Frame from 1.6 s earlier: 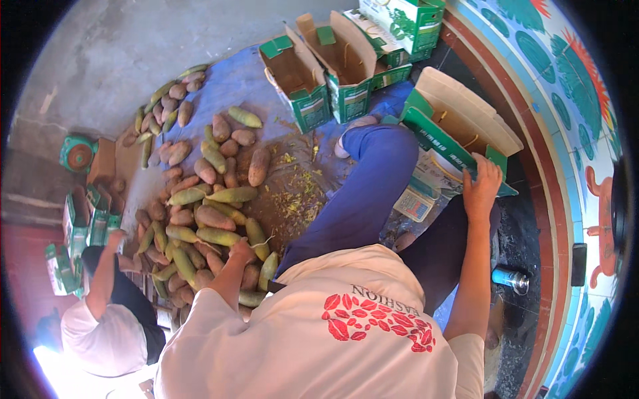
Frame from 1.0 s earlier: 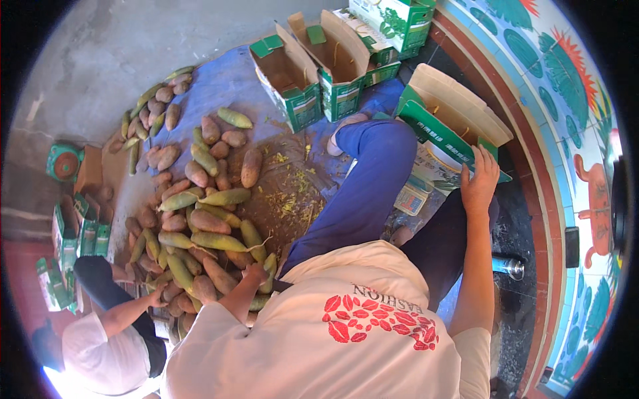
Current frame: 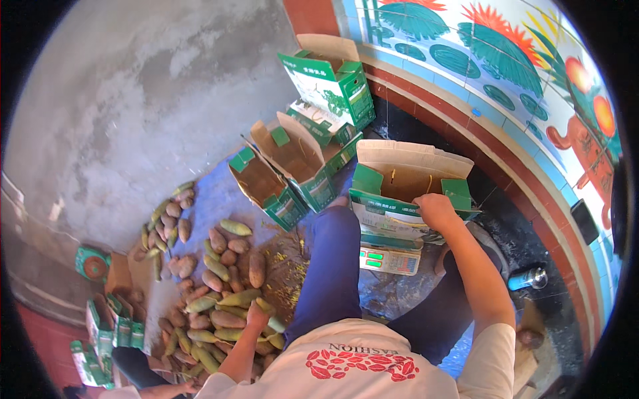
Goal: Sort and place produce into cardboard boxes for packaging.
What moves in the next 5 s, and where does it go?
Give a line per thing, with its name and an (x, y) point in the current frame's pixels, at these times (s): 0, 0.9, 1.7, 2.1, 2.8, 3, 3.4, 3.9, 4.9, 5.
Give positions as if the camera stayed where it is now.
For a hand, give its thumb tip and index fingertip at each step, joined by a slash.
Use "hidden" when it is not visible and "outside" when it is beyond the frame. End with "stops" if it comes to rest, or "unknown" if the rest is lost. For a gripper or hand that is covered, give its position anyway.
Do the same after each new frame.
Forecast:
short green radish: (270, 315) (355, 156) hidden hidden hidden hidden hidden hidden hidden hidden
green radish with thin root: (233, 334) (233, 334) (233, 334) (233, 334) (233, 334) (233, 334) (233, 334) (245, 342) (272, 343) (275, 341)
left hand: (280, 316)/(264, 303) (355, 155)/(344, 142) (361, 187)/(362, 183) (274, 242)/(272, 242) (270, 354)/(261, 343) (266, 351)/(254, 339) (256, 344)/(243, 332) (239, 348)/(224, 334) (266, 345)/(261, 345) (265, 346)/(260, 343)
right hand: (422, 212)/(418, 205) (399, 208)/(397, 208) (398, 208)/(397, 209) (402, 205)/(402, 203) (406, 207)/(404, 204) (405, 204)/(405, 201) (405, 206)/(405, 200) (405, 205)/(406, 200) (404, 202)/(406, 197) (400, 201)/(403, 197)

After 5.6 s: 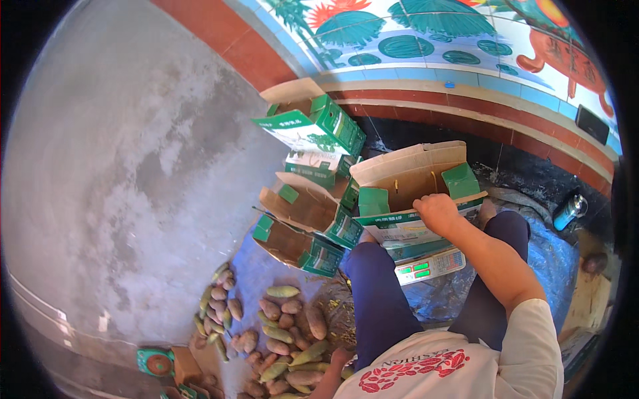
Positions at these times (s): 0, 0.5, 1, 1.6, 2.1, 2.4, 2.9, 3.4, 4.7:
green radish with thin root: (346, 372) (299, 253) (394, 207) (406, 206) (416, 205) stops
tapered brown sweet potato: (342, 387) (342, 387) (342, 387) (342, 387) (342, 387) (342, 387) (342, 387) hidden (416, 200)
left hand: (359, 355)/(350, 356) (297, 270)/(288, 268) (399, 214)/(390, 199) (336, 333)/(330, 332) (345, 378)/(337, 373) (355, 378)/(347, 375) (361, 378)/(352, 376) unknown
right hand: (427, 212)/(425, 211) (423, 218)/(421, 216) (420, 223)/(419, 224) (428, 215)/(426, 216) (434, 212)/(432, 210) (436, 210)/(435, 209) (438, 209)/(436, 206) (434, 211)/(432, 208) (425, 219)/(423, 216)

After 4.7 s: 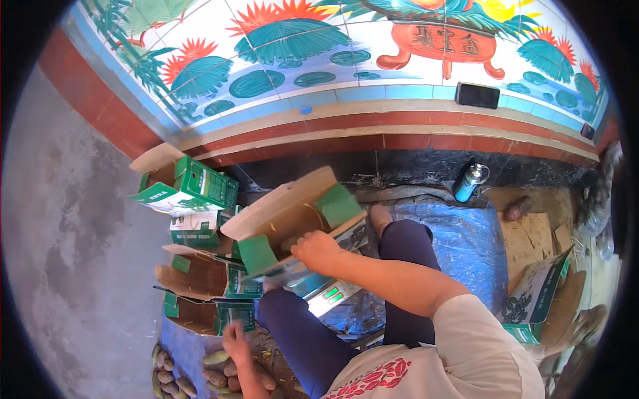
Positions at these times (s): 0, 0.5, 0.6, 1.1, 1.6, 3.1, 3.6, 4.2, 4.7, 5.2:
reddish-brown sweet potato: outside outside outside outside outside (248, 374) (231, 282) (293, 258) stops
left hand: (238, 319)/(239, 321) (282, 313)/(273, 314) (276, 340)/(266, 341) outside outside (257, 379)/(251, 381) (235, 295)/(222, 289) (246, 291)/(222, 280) (309, 379)/(303, 377) (325, 386)/(308, 384)
right hand: (308, 259)/(305, 256) (312, 254)/(309, 252) (312, 252)/(310, 251) (320, 240)/(314, 239) (320, 237)/(314, 234) (316, 256)/(315, 255) (319, 257)/(316, 257) (318, 254)/(315, 255) (325, 246)/(321, 246) (323, 245)/(317, 243)

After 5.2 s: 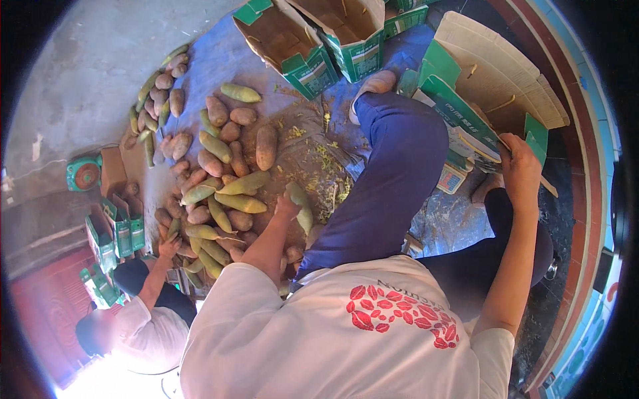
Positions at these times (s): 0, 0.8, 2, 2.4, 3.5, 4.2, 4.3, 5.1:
pale green radish: (301, 206) (302, 214) (310, 227) (303, 185) (476, 123) hidden hidden hidden
left hand: (303, 208)/(291, 190) (300, 205)/(297, 186) (321, 213)/(318, 205) (301, 178)/(294, 164) (389, 67)/(388, 54) (260, 194)/(260, 189) (291, 181)/(289, 177) (277, 159)/(257, 145)
right hand: (506, 148)/(507, 141) (508, 151)/(507, 142) (500, 152)/(500, 144) (493, 148)/(496, 141) (487, 149)/(492, 141) (476, 136)/(481, 127) (498, 159)/(503, 149) (502, 156)/(507, 144)

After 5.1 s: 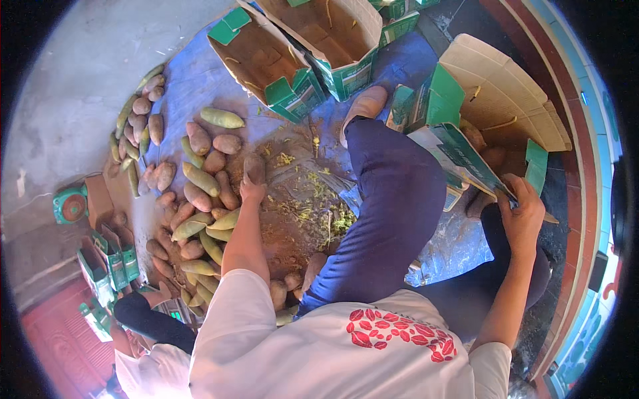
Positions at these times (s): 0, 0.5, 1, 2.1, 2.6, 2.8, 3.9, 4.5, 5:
large brown sweet potato: (255, 171) (271, 170) (273, 183) (401, 79) (496, 147) stops
plump green radish: (228, 220) (228, 220) (228, 220) hidden hidden hidden (242, 209) (251, 218) (259, 220)
left hand: (267, 185)/(245, 171) (282, 179)/(262, 172) (286, 192)/(264, 193) (436, 122)/(409, 67) (392, 116)/(387, 83) (302, 148)/(299, 134) (237, 225)/(217, 211) (241, 239)/(230, 226) (256, 245)/(253, 249)
right hand: (504, 191)/(510, 179) (504, 190)/(510, 178) (495, 184)/(502, 172) (482, 179)/(489, 174) (485, 178)/(487, 173) (478, 183)/(485, 177) (501, 185)/(509, 173) (500, 185)/(509, 175) (493, 184)/(504, 176)

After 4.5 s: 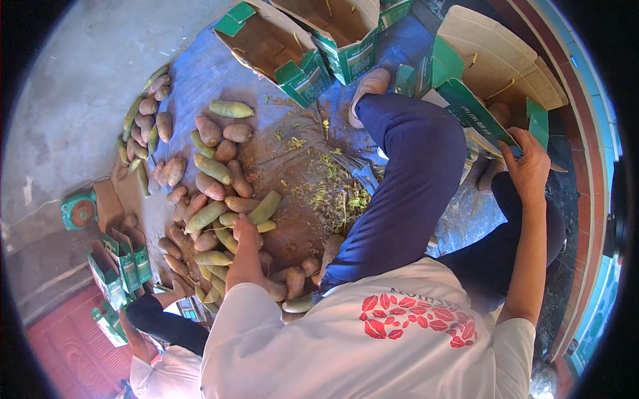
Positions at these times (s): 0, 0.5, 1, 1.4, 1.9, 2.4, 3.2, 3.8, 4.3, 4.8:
plump green radish: (264, 208) (272, 209) (267, 196) (282, 73) (479, 93) (495, 115) hidden hidden hidden hidden
left hand: (255, 229)/(244, 217) (271, 234)/(268, 238) (260, 211)/(257, 215) (258, 133)/(255, 134) (462, 72)/(462, 56) (495, 95)/(505, 78) (285, 162)/(279, 160) (271, 225)/(268, 225) (277, 231)/(267, 224) (268, 227)/(250, 217)
right hand: (508, 144)/(515, 133) (501, 143)/(510, 134) (505, 144)/(513, 137) (532, 144)/(536, 142) (540, 146)/(543, 143) (540, 145)/(542, 144) (524, 139)/(526, 138) (521, 136)/(521, 131) (526, 138)/(525, 133) (528, 136)/(525, 131)

